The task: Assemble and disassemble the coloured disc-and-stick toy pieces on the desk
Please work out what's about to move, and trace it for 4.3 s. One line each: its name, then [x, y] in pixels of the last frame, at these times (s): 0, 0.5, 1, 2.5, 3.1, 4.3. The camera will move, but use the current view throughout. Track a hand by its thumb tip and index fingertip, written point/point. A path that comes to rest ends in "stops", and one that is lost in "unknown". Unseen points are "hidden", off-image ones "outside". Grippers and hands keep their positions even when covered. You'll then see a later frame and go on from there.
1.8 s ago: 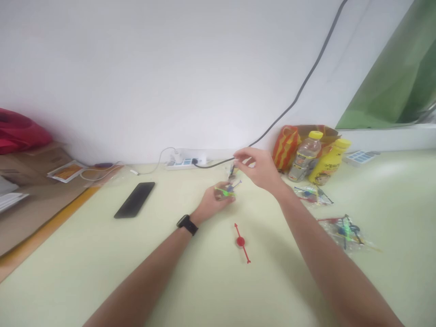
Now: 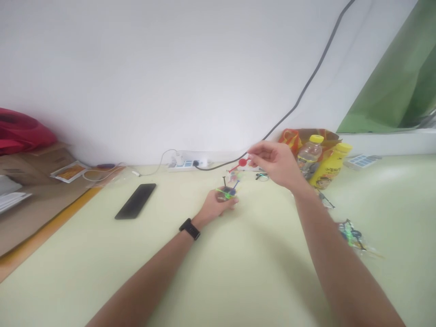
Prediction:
red disc-and-stick piece: [243, 163] [238, 181] [227, 180] [242, 188] [236, 187] [231, 181]
left hand: [239, 201]/[236, 195] [242, 204]/[240, 193] [240, 202]/[238, 195] [241, 203]/[240, 193] [239, 200]/[237, 193] [221, 175]/[219, 179]
right hand: [249, 157]/[248, 156] [242, 171]/[237, 168] [243, 169]/[243, 173] [242, 181]/[243, 188] [240, 180]/[241, 181] [236, 169]/[237, 173]

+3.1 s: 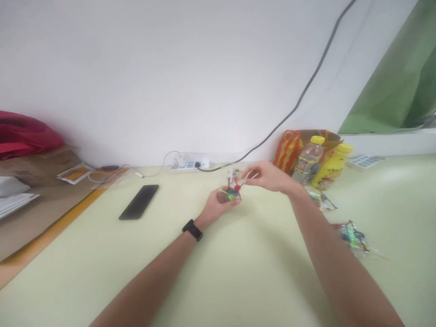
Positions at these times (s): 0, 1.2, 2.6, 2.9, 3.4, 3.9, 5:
red disc-and-stick piece: [237, 188] [232, 182] [225, 201] [224, 192] [224, 199] [225, 192] [224, 194]
clear plastic bag for toy pieces: [232, 189] [228, 185] [220, 204] [219, 196] [218, 203] [219, 198] [218, 199]
left hand: [241, 201]/[239, 194] [222, 176]/[220, 180] [219, 183]/[220, 190] [217, 182]/[219, 189] stops
right hand: [241, 181]/[242, 182] [237, 170]/[238, 174] [226, 196]/[220, 189] [227, 194]/[226, 187] [227, 196]/[225, 190] [228, 193]/[222, 186] [227, 194]/[222, 193]

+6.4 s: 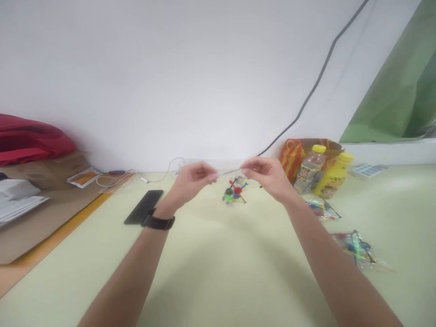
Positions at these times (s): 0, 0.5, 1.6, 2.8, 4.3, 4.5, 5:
black disc-and-stick piece: [230, 192] [226, 191] [224, 191] [223, 192] [221, 193] [219, 196] [221, 197]
red disc-and-stick piece: [238, 190] [235, 190] [234, 189] [233, 189] [231, 189] [229, 194] [231, 193]
clear plastic bag for toy pieces: [233, 190] [230, 190] [228, 189] [227, 191] [227, 192] [225, 197] [226, 197]
left hand: [220, 177]/[217, 176] [214, 170]/[217, 172] [212, 173]/[216, 173] [214, 175]/[214, 174] [226, 180]/[227, 182] [226, 180]/[226, 184] [224, 182]/[219, 189]
right hand: [241, 171]/[241, 170] [244, 171]/[241, 175] [244, 172]/[239, 172] [241, 172]/[238, 170] [233, 178]/[227, 178] [231, 181]/[226, 178] [232, 180]/[234, 185]

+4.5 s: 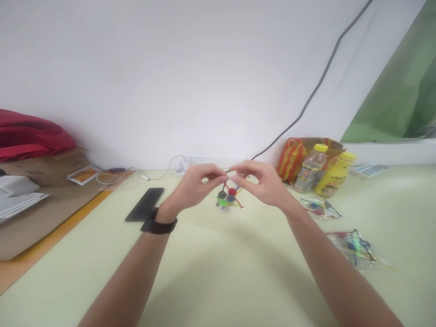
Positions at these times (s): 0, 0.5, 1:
left hand: [229, 178]/[229, 182] [227, 180]/[222, 187] [227, 178]/[221, 187]
right hand: [234, 179]/[229, 176] [235, 179]/[237, 183] [233, 180]/[233, 185]

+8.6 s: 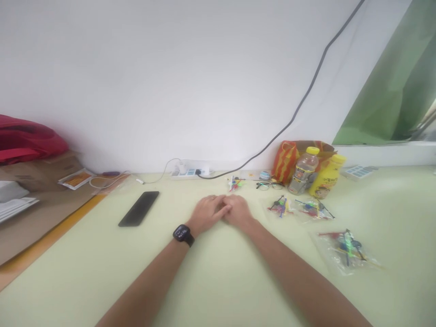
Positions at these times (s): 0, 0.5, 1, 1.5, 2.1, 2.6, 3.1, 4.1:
clear plastic bag for toy pieces: [236, 183] [229, 203] [232, 217] [229, 185] [254, 175] stops
red disc-and-stick piece: hidden hidden [223, 210] [224, 212] [224, 211] [212, 204] [212, 190] [216, 193]
blue disc-and-stick piece: hidden hidden [234, 212] [235, 214] [235, 214] [235, 216] [233, 239] [233, 239]
yellow disc-and-stick piece: hidden hidden [233, 222] [236, 221] [236, 221] [237, 222] [244, 243] [244, 243]
left hand: [228, 206]/[229, 200] [228, 211]/[223, 193] [224, 201]/[222, 205] [215, 185]/[215, 187] [228, 213]/[224, 213] [214, 208]/[207, 204] [217, 195]/[217, 194] [223, 196]/[221, 190]
right hand: [223, 206]/[221, 203] [232, 193]/[232, 195] [233, 198]/[229, 199] [245, 171]/[246, 171] [263, 177]/[264, 172] [230, 207]/[228, 204] [221, 196]/[218, 194] [217, 192]/[218, 190]

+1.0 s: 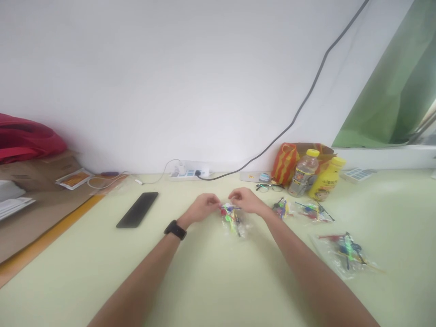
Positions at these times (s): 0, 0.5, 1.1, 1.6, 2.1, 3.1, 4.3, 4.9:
clear plastic bag for toy pieces: [232, 219] [230, 187] [254, 177] stops
red disc-and-stick piece: [223, 212] [224, 214] [224, 213] [212, 206] [212, 192] [216, 195] hidden [203, 216]
green disc-and-stick piece: [228, 219] [228, 226] [228, 226] [228, 226] [228, 226] [228, 226] [225, 229] [224, 212]
blue disc-and-stick piece: [234, 214] [235, 216] [235, 216] [236, 218] [235, 242] stops
yellow disc-and-stick piece: [233, 224] [236, 224] [236, 224] [237, 224] [244, 245] stops
left hand: [224, 203]/[221, 207] [216, 187]/[215, 189] [228, 215]/[223, 215] [214, 210]/[207, 206] [217, 197]/[217, 196] [223, 198]/[221, 192] [210, 217]/[209, 209] [219, 203]/[217, 203]
right hand: [233, 200]/[229, 201] [245, 173]/[247, 173] [263, 179]/[264, 174] [230, 209]/[228, 206] [221, 198]/[218, 195] [217, 194]/[218, 192] [228, 235]/[227, 231] [219, 208]/[224, 211]

